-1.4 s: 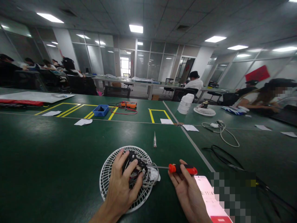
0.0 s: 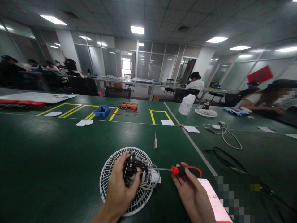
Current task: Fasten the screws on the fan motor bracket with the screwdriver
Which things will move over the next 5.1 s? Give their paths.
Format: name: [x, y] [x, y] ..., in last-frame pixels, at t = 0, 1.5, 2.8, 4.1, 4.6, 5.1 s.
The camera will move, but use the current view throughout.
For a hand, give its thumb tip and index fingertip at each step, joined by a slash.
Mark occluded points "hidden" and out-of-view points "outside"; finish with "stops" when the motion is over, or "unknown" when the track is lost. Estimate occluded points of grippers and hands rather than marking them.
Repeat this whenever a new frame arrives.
left hand: [136, 170]/[124, 152] [136, 174]/[142, 171] [138, 176]/[143, 171] [138, 175]/[143, 168] stops

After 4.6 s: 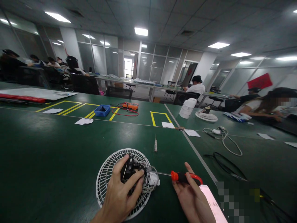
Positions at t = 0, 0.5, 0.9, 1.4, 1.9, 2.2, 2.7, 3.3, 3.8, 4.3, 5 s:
red and black screwdriver: [176, 176] [175, 175] [175, 174] [175, 175] [174, 174] [174, 176] [173, 174] [175, 177] [173, 177] [173, 177] [174, 187]
left hand: [137, 177]/[143, 170] [135, 176]/[142, 170] [134, 176]/[142, 170] [133, 175]/[136, 170] [133, 173]/[130, 159] [133, 172]/[129, 156] [134, 170]/[121, 150] [135, 171]/[123, 151] [136, 170]/[123, 151] [135, 171]/[123, 152] [133, 171]/[126, 153]
right hand: [185, 169]/[185, 162] [185, 170]/[183, 165] [187, 169]/[185, 164] [189, 170]/[186, 164] [188, 168]/[185, 163] [187, 171]/[185, 165] [184, 173]/[185, 165] [190, 170]/[188, 167] [185, 173]/[185, 170] [182, 171]/[183, 173] [183, 170]/[182, 173]

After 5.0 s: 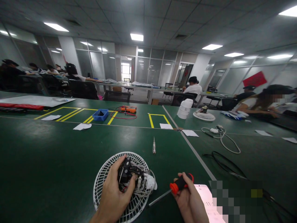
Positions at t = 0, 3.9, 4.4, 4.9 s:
white fan grille with black motor assembly: [123, 187] [30, 185] stops
right hand: [182, 170]/[181, 174] [175, 182]/[174, 168] [177, 183]/[174, 168] [175, 182]/[174, 165]

